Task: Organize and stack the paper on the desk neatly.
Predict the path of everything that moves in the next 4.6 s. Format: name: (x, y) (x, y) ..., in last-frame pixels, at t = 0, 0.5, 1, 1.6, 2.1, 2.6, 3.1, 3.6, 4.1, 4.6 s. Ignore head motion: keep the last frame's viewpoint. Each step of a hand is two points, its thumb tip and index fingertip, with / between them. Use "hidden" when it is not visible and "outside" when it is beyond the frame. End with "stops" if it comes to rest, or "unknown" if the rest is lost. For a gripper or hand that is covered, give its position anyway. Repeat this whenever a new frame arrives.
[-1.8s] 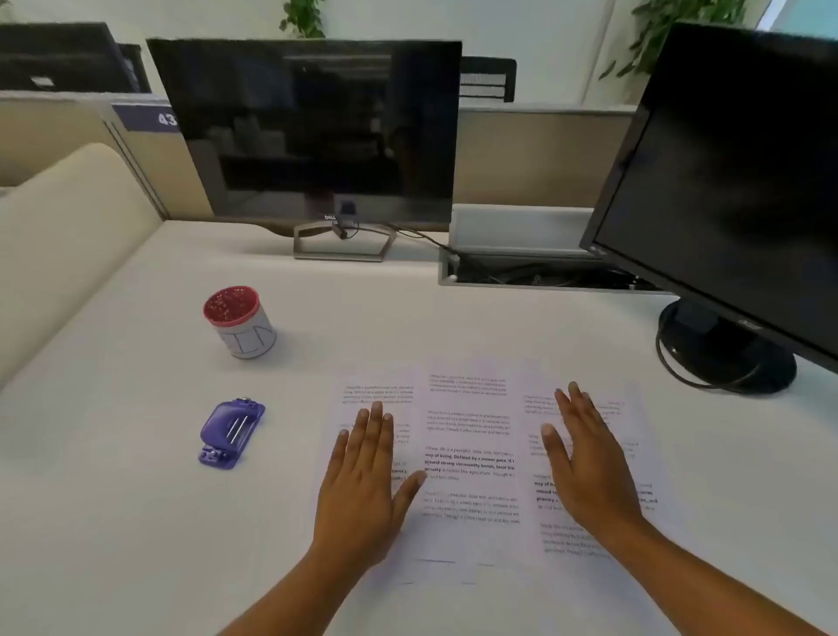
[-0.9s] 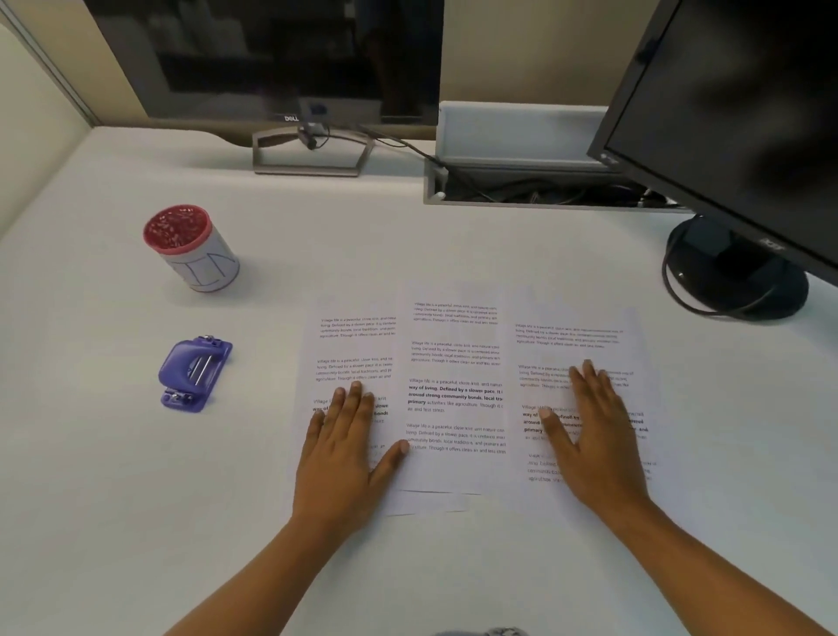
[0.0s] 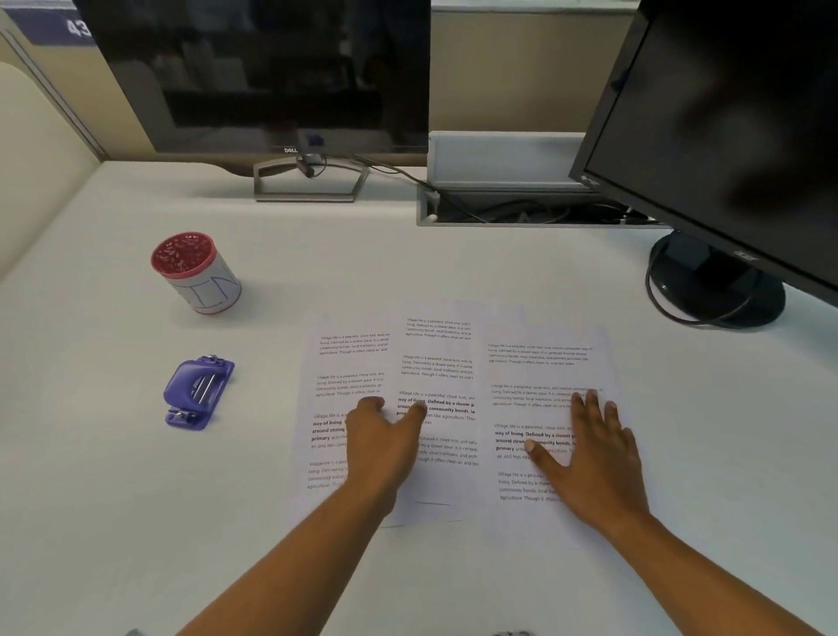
printed paper sheet: (555, 425) (545, 425) (470, 421) (512, 407) (534, 401) (523, 398) (493, 388) (462, 394) (470, 412) (475, 332)
printed paper sheet: (346, 417) (346, 417) (346, 417) (346, 417) (381, 422) (378, 397) (363, 425) hidden hidden hidden
left hand: (419, 397)/(377, 394) (425, 402)/(412, 400) (420, 404)/(423, 390) (411, 376)/(427, 384) (382, 387)/(322, 325) (370, 359)/(344, 321) (393, 343)/(400, 341) (402, 348)/(410, 349) (405, 344)/(405, 327) (400, 322)/(407, 296)
right hand: (532, 439)/(582, 389) (528, 437)/(577, 391) (518, 417)/(529, 389) (585, 401)/(570, 399) (599, 404)/(585, 399) (594, 401)/(580, 395) (561, 375)/(549, 367) (540, 376)/(529, 368) (546, 381)/(556, 367) (558, 348)/(561, 320)

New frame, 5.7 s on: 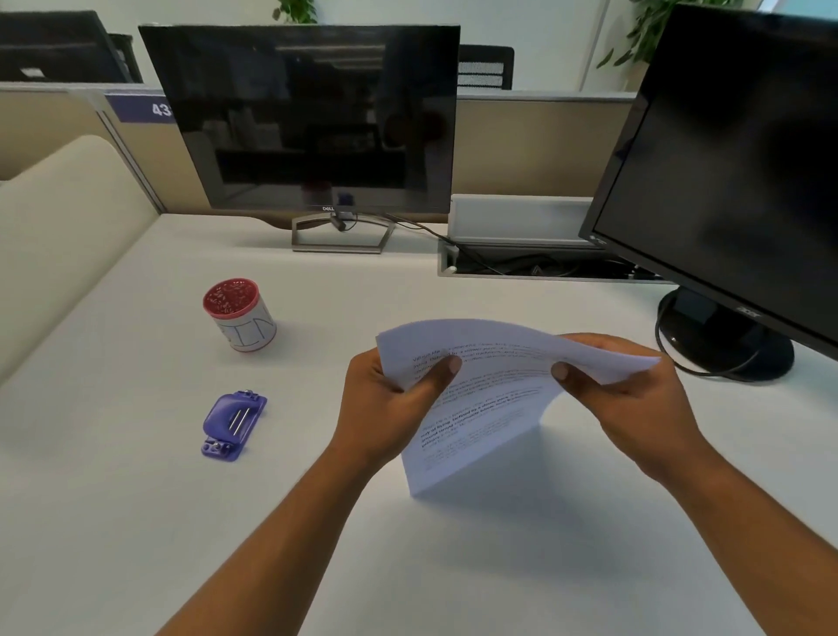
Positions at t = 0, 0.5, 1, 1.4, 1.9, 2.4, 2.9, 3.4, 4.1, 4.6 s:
printed paper sheet: (487, 391) (517, 395) (502, 395) (461, 380) (499, 380) (513, 390) (491, 394) (497, 406) (469, 405) (488, 399)
left hand: (456, 353)/(462, 329) (464, 374)/(464, 351) (458, 378)/(456, 364) (416, 370)/(400, 352) (364, 367)/(385, 347) (410, 410)/(413, 401) (417, 427)/(421, 419) (419, 403)/(411, 389) (411, 390)/(416, 385) (421, 415)/(411, 404)
right hand: (556, 365)/(548, 342) (565, 393)/(566, 360) (541, 422)/(563, 366) (565, 440)/(547, 420) (596, 426)/(587, 394) (616, 418)/(610, 399) (563, 433)/(569, 415) (581, 411)/(584, 393) (591, 401)/(645, 372) (548, 423)/(538, 402)

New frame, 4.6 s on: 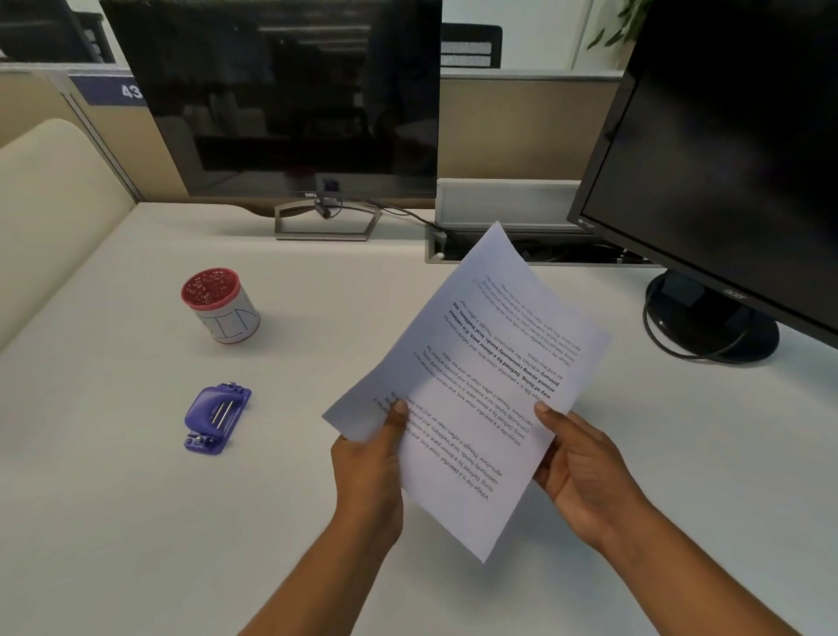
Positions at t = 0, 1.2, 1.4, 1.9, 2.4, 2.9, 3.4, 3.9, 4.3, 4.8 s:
printed paper sheet: (474, 387) (499, 384) (502, 378) (498, 366) (456, 346) (451, 343) (489, 372) (487, 402) (485, 399) (477, 393)
left hand: (406, 404)/(396, 394) (446, 372)/(449, 357) (446, 362)/(451, 348) (444, 361)/(442, 344) (424, 354)/(419, 339) (414, 365)/(393, 337) (395, 394)/(396, 374) (399, 397)/(402, 389) (404, 406)/(402, 396) (411, 414)/(404, 406)
right hand: (534, 409)/(524, 388) (548, 374)/(552, 356) (552, 368)/(558, 351) (543, 372)/(546, 345) (547, 392)/(603, 351) (539, 425)/(533, 391) (591, 394)/(590, 379) (576, 404)/(580, 391) (557, 421)/(572, 383) (537, 435)/(522, 421)

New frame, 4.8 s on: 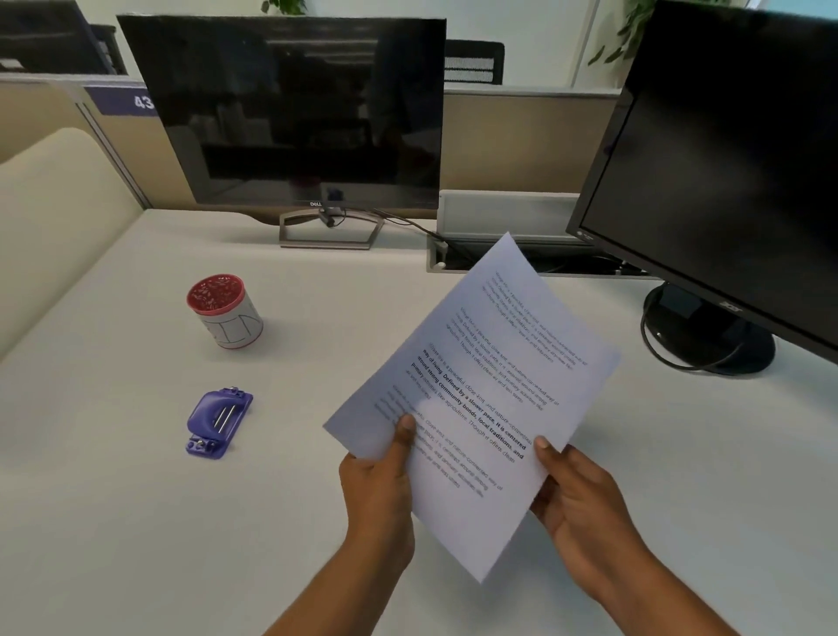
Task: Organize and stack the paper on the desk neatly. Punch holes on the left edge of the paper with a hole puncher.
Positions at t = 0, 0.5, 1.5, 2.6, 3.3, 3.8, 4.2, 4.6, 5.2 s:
printed paper sheet: (477, 400) (496, 398) (464, 459) (472, 461) (465, 460) (466, 460) (490, 446) (501, 450) (499, 447)
purple hole puncher: (219, 422) (219, 422) (219, 422) (186, 422) (183, 417) (261, 433) (302, 432) (361, 438) (375, 439)
left hand: (411, 420)/(404, 412) (360, 416)/(385, 416) (395, 467)/(398, 470) (202, 403)/(186, 407) (220, 412)/(203, 419) (276, 415)/(287, 417) (315, 411)/(321, 416) (374, 423)/(375, 421) (383, 423)/(388, 425)
right hand: (535, 442)/(520, 428) (550, 424)/(540, 403) (521, 447)/(515, 447) (524, 442)/(523, 446) (511, 440)/(514, 448) (517, 442)/(513, 436) (538, 439)/(535, 430) (552, 442)/(548, 431) (555, 436)/(556, 422)

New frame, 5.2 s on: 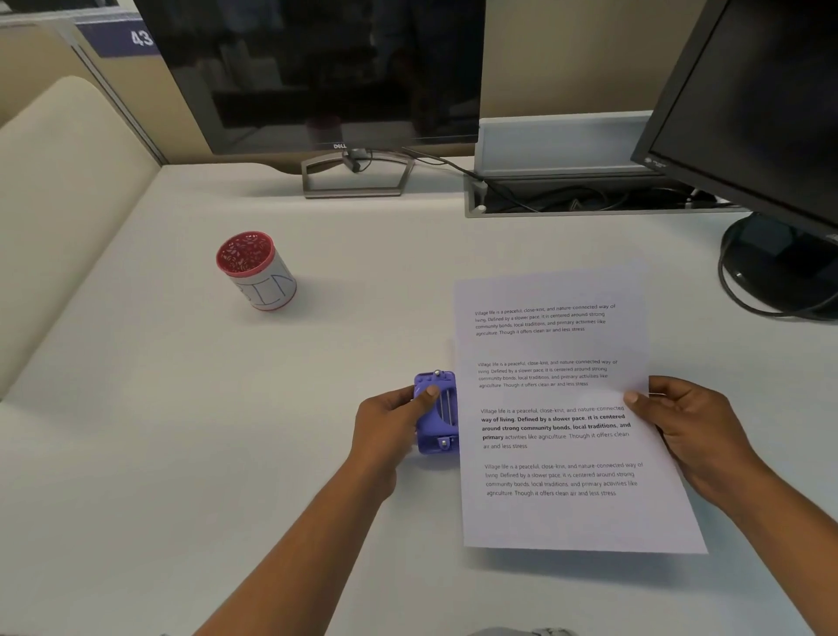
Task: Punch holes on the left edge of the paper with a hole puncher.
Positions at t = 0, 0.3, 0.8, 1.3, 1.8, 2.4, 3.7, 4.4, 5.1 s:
printed paper sheet: (560, 409) (559, 409) (554, 411) (531, 413) (523, 420) stops
left hand: (434, 387)/(440, 389) (433, 384)/(440, 389) (439, 388)/(447, 392) (443, 380)/(446, 383) (443, 381)/(432, 401) (440, 387)/(416, 397) (433, 352)/(415, 366) (439, 334)/(430, 365) (429, 330)/(420, 357)
right hand: (626, 398)/(628, 383) (624, 398)/(625, 384) (619, 399)/(617, 387) (594, 399)/(592, 387) (581, 405)/(579, 394) (595, 392)/(598, 390) (601, 384)/(596, 395) (600, 393)/(593, 388) (598, 398)/(591, 389)

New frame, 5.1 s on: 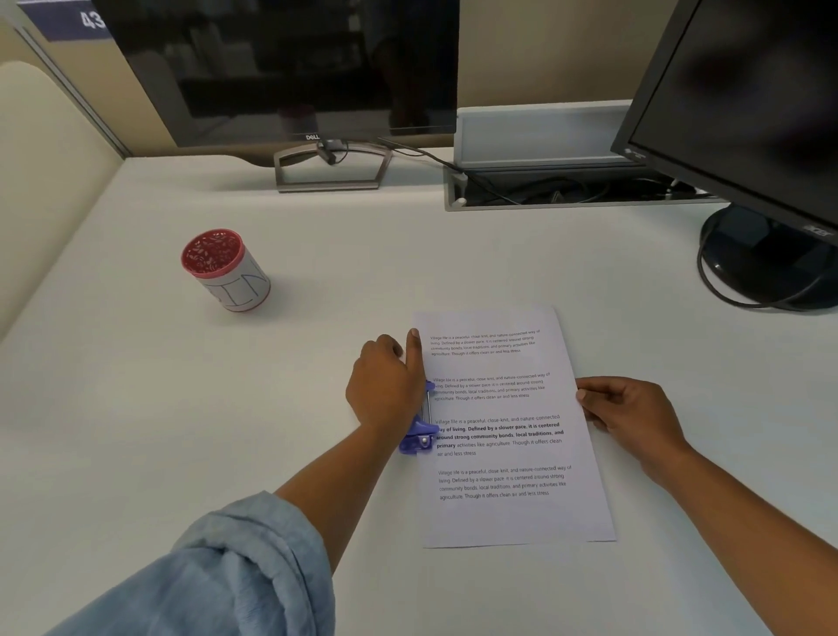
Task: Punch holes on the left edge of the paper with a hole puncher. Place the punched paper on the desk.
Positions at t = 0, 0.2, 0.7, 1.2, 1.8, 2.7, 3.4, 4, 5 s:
printed paper sheet: (504, 422) (504, 424) (505, 421) (507, 422) (510, 419) (516, 418) (520, 422) (518, 420) (528, 402)
purple hole puncher: (420, 416) (421, 416) (422, 412) (422, 415) (415, 407) (417, 405) (262, 386) (227, 396) (206, 401)
left hand: (408, 329)/(400, 357) (408, 330)/(400, 356) (401, 333)/(397, 365) (406, 330)/(400, 364) (380, 348)/(382, 382) (412, 389)/(412, 408) (250, 374)/(258, 382) (208, 385)/(213, 392) (285, 364)/(283, 367)
right hand: (579, 395)/(572, 385) (578, 395)/(573, 385) (579, 393)/(573, 383) (578, 392)/(574, 384) (580, 389)/(575, 387) (571, 408)/(567, 405) (572, 407)/(568, 405) (570, 409)/(565, 407) (588, 415)/(577, 395)

